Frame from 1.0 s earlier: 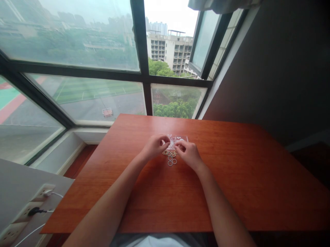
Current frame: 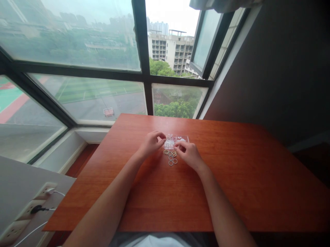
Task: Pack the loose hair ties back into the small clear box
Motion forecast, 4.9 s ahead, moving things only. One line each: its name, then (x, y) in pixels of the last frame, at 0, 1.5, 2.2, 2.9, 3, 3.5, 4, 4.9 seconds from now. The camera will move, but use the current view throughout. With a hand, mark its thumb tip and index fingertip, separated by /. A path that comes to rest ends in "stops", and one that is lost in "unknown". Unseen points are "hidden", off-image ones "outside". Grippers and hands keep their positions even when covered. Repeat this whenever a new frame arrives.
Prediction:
pale blue hair tie: hidden hidden hidden (173, 167) (173, 167) (173, 167) (173, 167) (175, 145)
pale hair tie: hidden (170, 157) (170, 158) (174, 145) (174, 145) hidden hidden hidden
left hand: (164, 140)/(166, 140) (166, 140)/(166, 141) (165, 141)/(167, 141) (173, 146)/(173, 148) (172, 145)/(172, 147) (165, 142)/(166, 142) (164, 141)/(166, 142) (173, 145)/(172, 146)
right hand: (175, 148)/(174, 148) (174, 159)/(171, 159) (173, 158)/(171, 158) (176, 146)/(176, 146) (177, 145)/(176, 146) (176, 147)/(175, 146) (175, 165)/(173, 166) (178, 147)/(177, 148)

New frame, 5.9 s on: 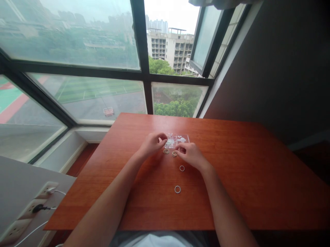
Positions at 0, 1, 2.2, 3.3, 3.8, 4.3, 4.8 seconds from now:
pale blue hair tie: (177, 189) (177, 189) (175, 145) (176, 142) hidden hidden hidden
left hand: (166, 141)/(167, 141) (165, 139)/(166, 140) (171, 142)/(170, 145) (169, 143)/(170, 143) (174, 147)/(176, 145) (173, 146)/(173, 146) (168, 142)/(168, 142)
right hand: (177, 152)/(176, 153) (176, 180)/(175, 179) (177, 146)/(177, 147) (180, 146)/(178, 142) (179, 146)/(177, 143) stops

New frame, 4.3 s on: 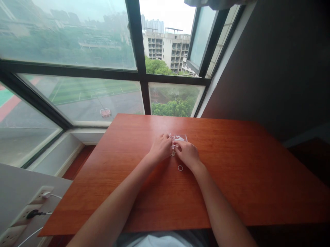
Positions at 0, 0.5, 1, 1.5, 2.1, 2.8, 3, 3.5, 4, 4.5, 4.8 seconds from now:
pale hair tie: hidden hidden hidden (166, 156) (169, 155) (171, 145) (172, 145) hidden hidden hidden hidden
left hand: (171, 146)/(171, 146) (165, 142)/(166, 142) (162, 140)/(163, 140) (162, 140)/(163, 141) (163, 142)/(164, 142) (169, 145)/(169, 147) (170, 147)/(171, 148) (162, 143)/(164, 144) stops
right hand: (176, 147)/(173, 144) (177, 147)/(174, 145) (169, 152)/(167, 151) (169, 157)/(169, 158) (170, 155)/(170, 156) (174, 147)/(174, 147) (174, 146)/(174, 146) (177, 151)/(175, 151) (175, 157)/(174, 158) (175, 154)/(173, 155) (176, 155)/(175, 156)

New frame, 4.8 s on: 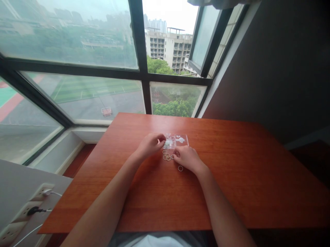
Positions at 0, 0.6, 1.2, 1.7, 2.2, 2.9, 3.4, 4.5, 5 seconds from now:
white hair tie: (180, 168) (180, 168) (180, 168) (180, 168) (180, 168) (174, 158) (174, 145) hidden hidden
yellow hair tie: (173, 156) (173, 157) (173, 145) (173, 145) hidden hidden hidden hidden hidden
left hand: (164, 142)/(165, 143) (165, 143)/(166, 145) (171, 145)/(170, 148) (170, 146)/(172, 148) (162, 143)/(164, 143) (165, 141)/(166, 141) (172, 147)/(173, 147) (162, 137)/(164, 137) (164, 141)/(165, 142)
right hand: (176, 155)/(175, 156) (175, 155)/(175, 156) (176, 146)/(176, 146) (176, 147)/(174, 146) (180, 159)/(179, 160) (176, 157)/(176, 158) (176, 146)/(175, 146) (176, 154)/(175, 155) (176, 147)/(174, 147)

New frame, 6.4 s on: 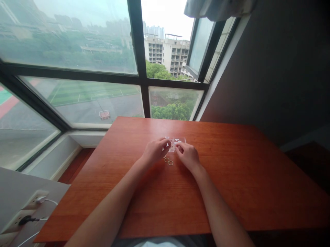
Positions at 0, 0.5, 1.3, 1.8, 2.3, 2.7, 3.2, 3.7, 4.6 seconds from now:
cream hair tie: (167, 160) (167, 160) (167, 160) (167, 160) (166, 160) (168, 154) (170, 146) hidden hidden
yellow hair tie: (171, 163) (171, 163) (172, 161) (173, 145) hidden hidden hidden hidden hidden
left hand: (168, 146)/(170, 148) (163, 144)/(164, 144) (162, 145)/(163, 145) (163, 145)/(164, 147) (165, 160)/(166, 163) (165, 160)/(164, 164) (169, 147)/(169, 148) (163, 155)/(164, 157) (164, 155)/(165, 158)
right hand: (177, 148)/(175, 148) (175, 151)/(173, 150) (175, 160)/(175, 161) (176, 146)/(175, 147) (177, 146)/(177, 146) stops

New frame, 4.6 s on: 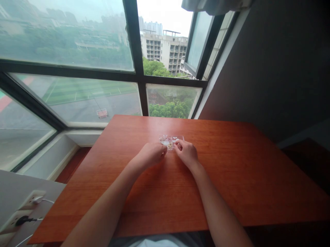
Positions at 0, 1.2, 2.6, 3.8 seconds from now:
left hand: (162, 153)/(162, 156) (164, 149)/(160, 137) (166, 148)/(161, 137) (167, 148)/(162, 134)
right hand: (175, 145)/(175, 147) (183, 145)/(182, 144) (171, 152)/(168, 141) (170, 153)/(167, 141)

